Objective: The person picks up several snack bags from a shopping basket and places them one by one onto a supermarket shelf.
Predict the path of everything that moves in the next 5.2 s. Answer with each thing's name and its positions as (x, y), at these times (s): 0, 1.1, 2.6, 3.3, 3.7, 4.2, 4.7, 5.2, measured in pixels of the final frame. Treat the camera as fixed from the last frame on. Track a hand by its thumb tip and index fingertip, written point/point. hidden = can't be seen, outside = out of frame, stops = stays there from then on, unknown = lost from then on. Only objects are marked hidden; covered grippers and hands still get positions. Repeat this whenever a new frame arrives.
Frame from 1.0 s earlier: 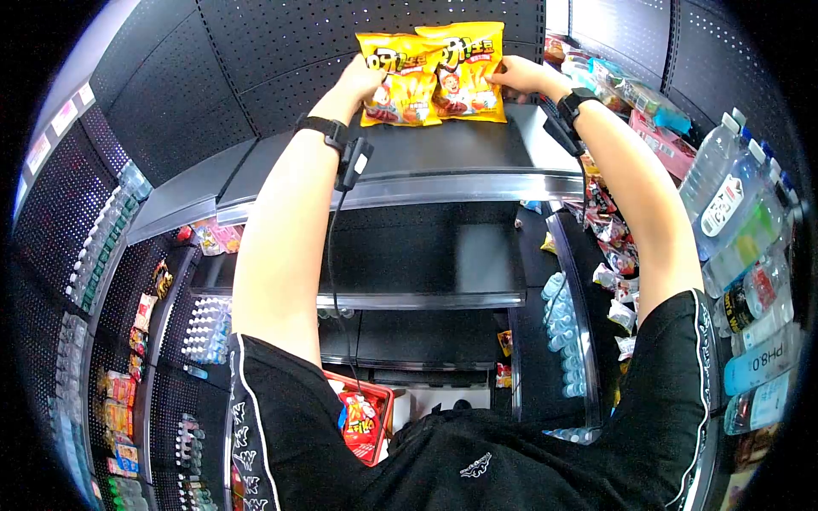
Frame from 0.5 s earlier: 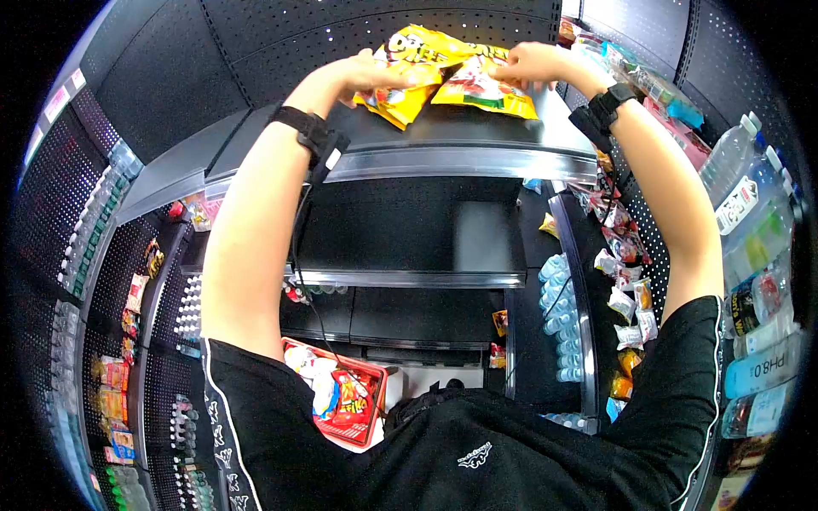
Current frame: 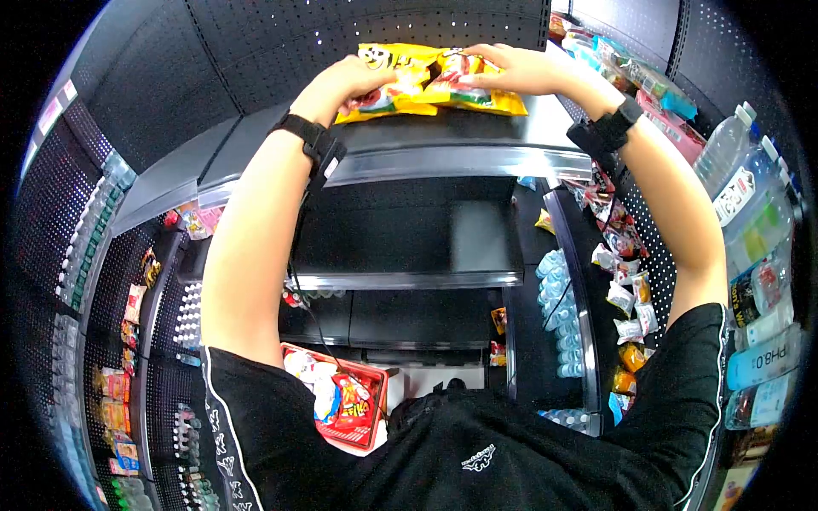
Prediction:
white and pink snack bag: hidden (318, 390) (448, 199) (450, 208) stops
white and pink snack bag: hidden (297, 365) (297, 365) (298, 365) (318, 386) (307, 344) (388, 243) (398, 218)
left hand: (403, 73)/(365, 96) (326, 400)/(305, 394) (326, 387)/(329, 382) (305, 368)/(315, 377) (307, 393)/(312, 391) (303, 367)/(299, 359) (343, 362)/(351, 354) (285, 403)/(297, 406)
right hand: (470, 81)/(468, 52) (373, 393)/(377, 388) (453, 206)/(456, 203) (464, 316)/(462, 319) (411, 351)/(407, 352) (321, 346)/(317, 341) (399, 226)/(396, 228) (377, 273)/(374, 263)

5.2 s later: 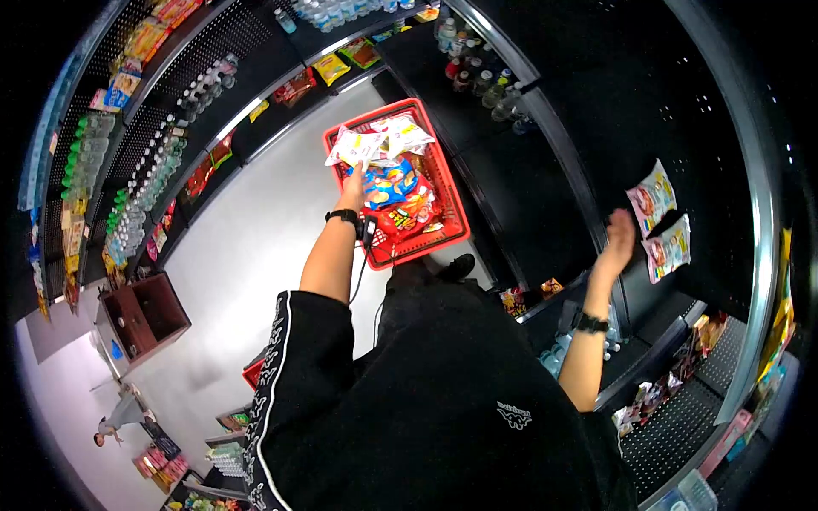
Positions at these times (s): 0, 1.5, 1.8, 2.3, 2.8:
white and pink snack bag: (354, 148) (520, 175) (633, 155) stops
left hand: (361, 160)/(364, 170) (536, 197)/(531, 134) (653, 176)/(643, 117) (413, 141)/(406, 148) (383, 151)/(389, 157)
right hand: (618, 226)/(622, 213) (533, 273)/(529, 266) (553, 287)/(549, 275) (539, 320)/(532, 318) (515, 327)/(508, 327)

